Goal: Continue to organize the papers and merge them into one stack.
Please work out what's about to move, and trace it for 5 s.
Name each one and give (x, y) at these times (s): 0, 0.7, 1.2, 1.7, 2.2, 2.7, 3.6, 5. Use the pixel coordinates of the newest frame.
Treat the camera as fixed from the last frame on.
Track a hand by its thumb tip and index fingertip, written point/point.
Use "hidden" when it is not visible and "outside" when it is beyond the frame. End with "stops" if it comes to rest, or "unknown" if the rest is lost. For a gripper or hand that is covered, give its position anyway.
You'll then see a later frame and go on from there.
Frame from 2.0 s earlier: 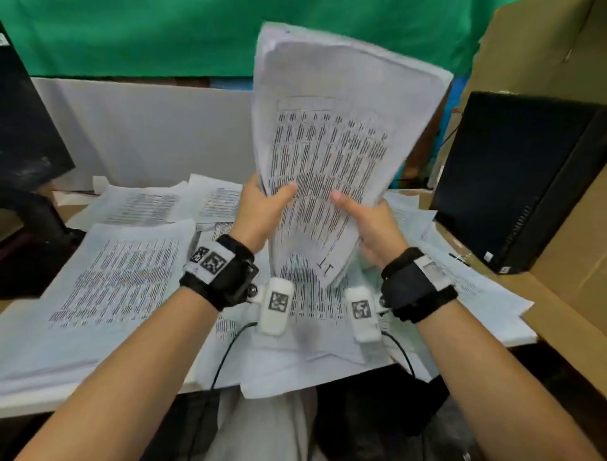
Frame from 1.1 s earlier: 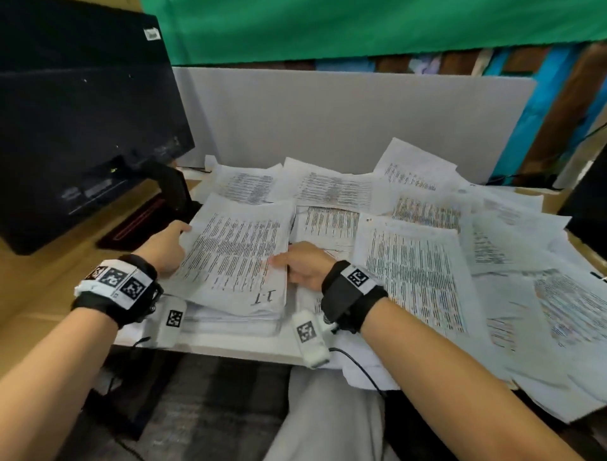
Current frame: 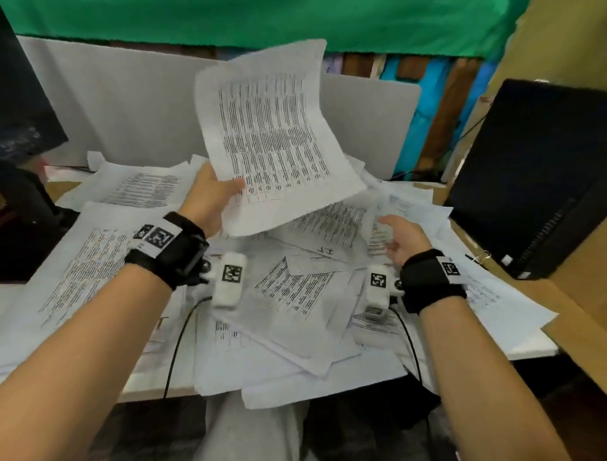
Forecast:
gathered bundle of printed sheets: (270, 141) (284, 225) (287, 218) (287, 215) (283, 218) (283, 215) (297, 215) (259, 187)
printed sheet marked IT: (327, 226) (335, 162) (289, 216) (288, 213) (285, 215) (285, 214) hidden hidden
printed table sheet: (318, 171) (318, 171) (318, 171) (362, 178) (381, 183) (342, 200) (302, 209) hidden
left hand: (243, 183)/(246, 165) (248, 234)/(258, 225) (256, 230)/(257, 220) (251, 224)/(241, 222) (240, 226)/(232, 212) (239, 233)/(240, 212) (238, 235)/(253, 220) (238, 223)/(240, 210)
right hand: (380, 223)/(380, 218) (355, 205)/(353, 198) (340, 197)/(347, 205) (380, 201)/(381, 204) (402, 213)/(404, 210) (344, 243)/(334, 238) (348, 246)/(341, 237) (374, 214)/(373, 213)

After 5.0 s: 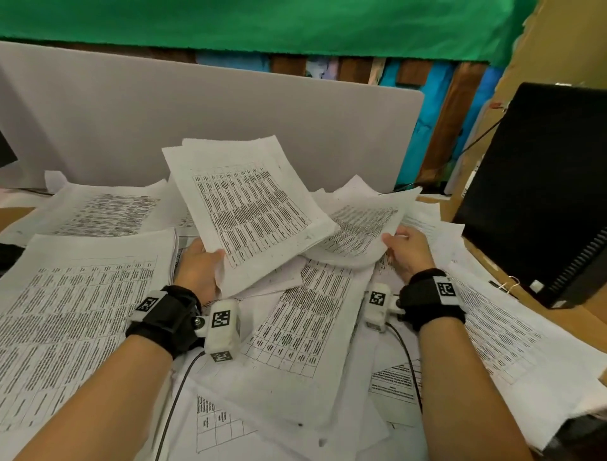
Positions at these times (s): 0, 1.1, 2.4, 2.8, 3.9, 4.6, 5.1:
gathered bundle of printed sheets: (249, 209) (244, 181) (275, 217) (295, 256) (317, 227) (297, 191) (258, 228)
few loose printed sheets: (360, 228) (376, 284) (423, 214) (468, 124) (323, 219) hidden hidden
left hand: (224, 254)/(226, 237) (226, 240)/(228, 220) (235, 254)/(246, 245) (242, 269)/(254, 261) (261, 250)/(264, 228) (258, 118)/(260, 99) (204, 226)/(199, 224)
right hand: (382, 236)/(381, 236) (431, 306)/(438, 304) (479, 246)/(495, 208) (479, 196)/(480, 167) (353, 247)/(353, 233) (334, 88)/(334, 72) (313, 241)/(307, 232)

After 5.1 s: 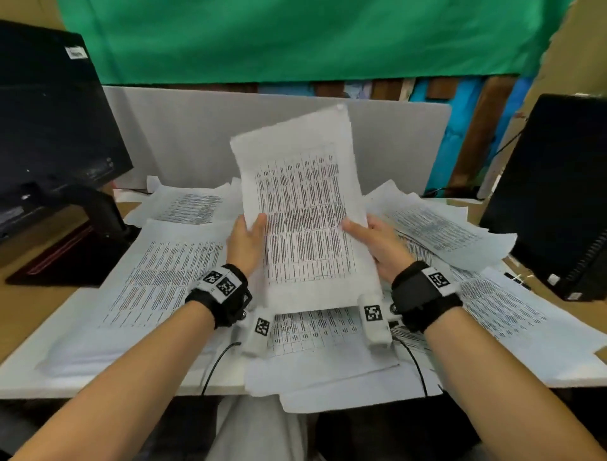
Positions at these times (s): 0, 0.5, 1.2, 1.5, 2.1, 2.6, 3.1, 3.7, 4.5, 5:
gathered bundle of printed sheets: (302, 214) (339, 224) (315, 220) (364, 272) (369, 275) (385, 232) (389, 255) (389, 252) (370, 289) (370, 289)
curled printed sheets: hidden hidden (404, 235) (450, 194) (369, 268) hidden hidden hidden hidden hidden
printed table sheet: (277, 207) (277, 207) (277, 207) (277, 207) (277, 207) (277, 207) (277, 207) (298, 202) (302, 86) (342, 138)
printed table sheet: hidden hidden hidden (280, 243) (280, 243) (280, 243) (300, 239) (319, 230) (348, 176) (363, 234)
left hand: (265, 211)/(260, 210) (307, 246)/(309, 234) (288, 251)/(291, 242) (331, 273)/(326, 280) (341, 280)/(335, 284) (338, 235)/(338, 246) (277, 235)/(274, 231) (282, 201)/(279, 207) (289, 119)/(286, 130) (314, 180)/(317, 194)
right hand: (342, 223)/(339, 219) (349, 248)/(346, 241) (448, 216)/(447, 217) (518, 180)/(511, 186) (395, 285)/(400, 275) (402, 258)/(397, 251) (407, 274)/(407, 265) (407, 273)/(407, 262) (422, 219)/(418, 219) (393, 269)/(391, 256)

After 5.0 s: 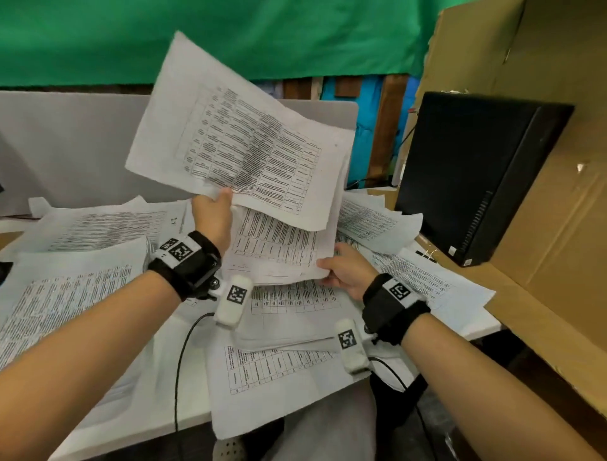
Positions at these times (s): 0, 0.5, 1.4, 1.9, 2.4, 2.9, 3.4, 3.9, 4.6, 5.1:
gathered bundle of printed sheets: (289, 304) (292, 281) (289, 246) (291, 214) (289, 209) (130, 185) (219, 248) (234, 266) (252, 266) (236, 269)
printed table sheet: (247, 143) (266, 184) (286, 241) hidden hidden hidden hidden hidden hidden hidden
printed table sheet: (280, 238) (292, 273) hidden hidden hidden hidden hidden hidden hidden hidden
loose printed sheets: hidden hidden hidden hidden (179, 263) (187, 270) (299, 150) (239, 261) hidden hidden
overlapping printed sheets: (372, 223) (372, 223) (372, 223) (372, 223) (372, 223) (372, 223) (372, 223) (372, 223) (347, 215) (274, 225)
left hand: (226, 187)/(233, 201) (226, 193)/(226, 185) (242, 241)/(249, 228) (252, 156)/(245, 148) (266, 255)/(259, 242) (159, 245)/(163, 244) (198, 267)/(207, 263) (192, 256)/(206, 276) (221, 278)/(222, 277) (200, 262)/(212, 276)
right hand: (318, 266)/(316, 253) (349, 298)/(340, 288) (323, 254)/(320, 237) (328, 183)/(331, 167) (309, 251)/(310, 238) (229, 263)/(234, 263) (355, 175)/(362, 170) (281, 288)/(279, 287) (334, 227)/(331, 230) (257, 263)/(255, 257)

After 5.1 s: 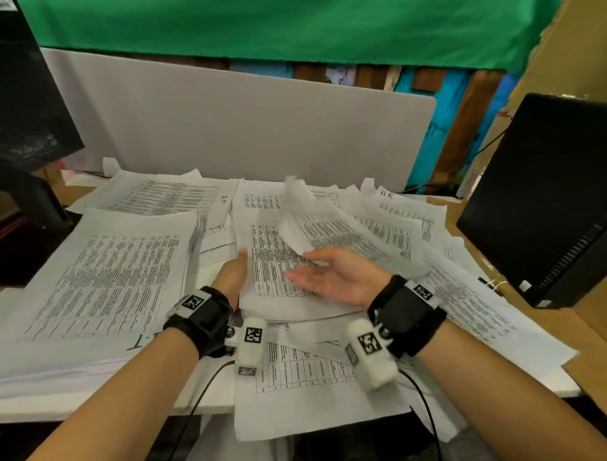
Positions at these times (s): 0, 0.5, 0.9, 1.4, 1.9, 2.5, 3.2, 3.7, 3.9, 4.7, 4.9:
gathered bundle of printed sheets: (280, 261) (291, 265) (313, 253) (304, 259) (307, 250) (297, 244) (273, 186) (269, 177) (278, 190) (298, 217) (304, 219)
overlapping printed sheets: (346, 233) (334, 245) (315, 249) hidden hidden hidden hidden hidden hidden hidden hidden
left hand: (244, 246)/(253, 261) (260, 266)/(257, 256) (258, 259)/(257, 247) (264, 268)/(272, 265) (258, 262)/(269, 269) (250, 264)/(259, 247) (249, 111)/(233, 95) (234, 197)/(225, 191) (253, 237)/(249, 230) (239, 136)/(234, 124) (285, 121)/(286, 103)
right hand: (302, 260)/(300, 252) (366, 258)/(390, 244) (364, 267)/(376, 247) (353, 291)/(368, 290) (375, 254)/(373, 259) (342, 255)/(347, 264) (308, 93)/(312, 91) (291, 208)/(307, 203) (285, 237)/(295, 228) (326, 185)/(334, 166) (342, 139)/(345, 126)

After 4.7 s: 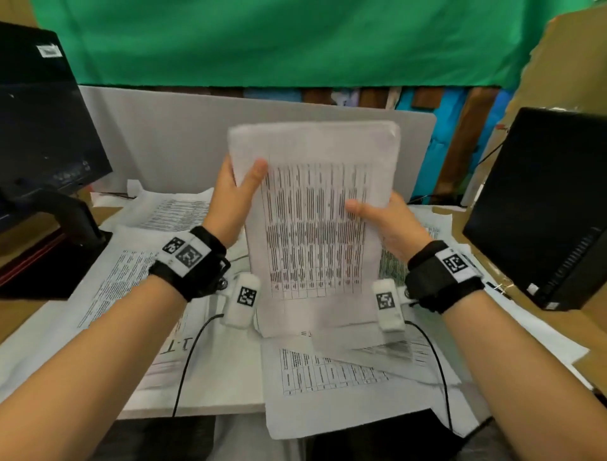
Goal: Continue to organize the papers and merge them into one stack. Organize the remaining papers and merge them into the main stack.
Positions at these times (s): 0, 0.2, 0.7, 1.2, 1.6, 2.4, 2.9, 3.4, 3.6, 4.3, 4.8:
gathered bundle of printed sheets: (315, 228) (322, 230) (321, 205) (298, 207) (173, 240) (144, 288) stops
thin bundle of printed sheets: hidden hidden hidden hidden (277, 235) (282, 234) (287, 276) (343, 276) (362, 260) (364, 278) (369, 276)
printed table sheet: hidden hidden hidden hidden (354, 251) (354, 251) (354, 251) (395, 242) (413, 210) (378, 282) hidden
left hand: (262, 158)/(257, 148) (305, 146)/(306, 131) (286, 185)/(291, 180) (278, 244)/(259, 237) (90, 160)/(93, 141) (258, 277)/(258, 283) (264, 271)/(266, 265) (299, 280)/(302, 284) (315, 281)/(319, 285) (333, 257)/(310, 268) (329, 252)/(336, 249)
right hand: (341, 199)/(346, 181) (354, 159)/(355, 146) (345, 188)/(346, 185) (309, 254)/(317, 243) (194, 269)/(205, 262) (317, 272)/(305, 243) (346, 300)/(321, 268) (395, 272)/(395, 272) (425, 227)/(418, 227) (398, 334)/(378, 294) (451, 305)/(453, 307)

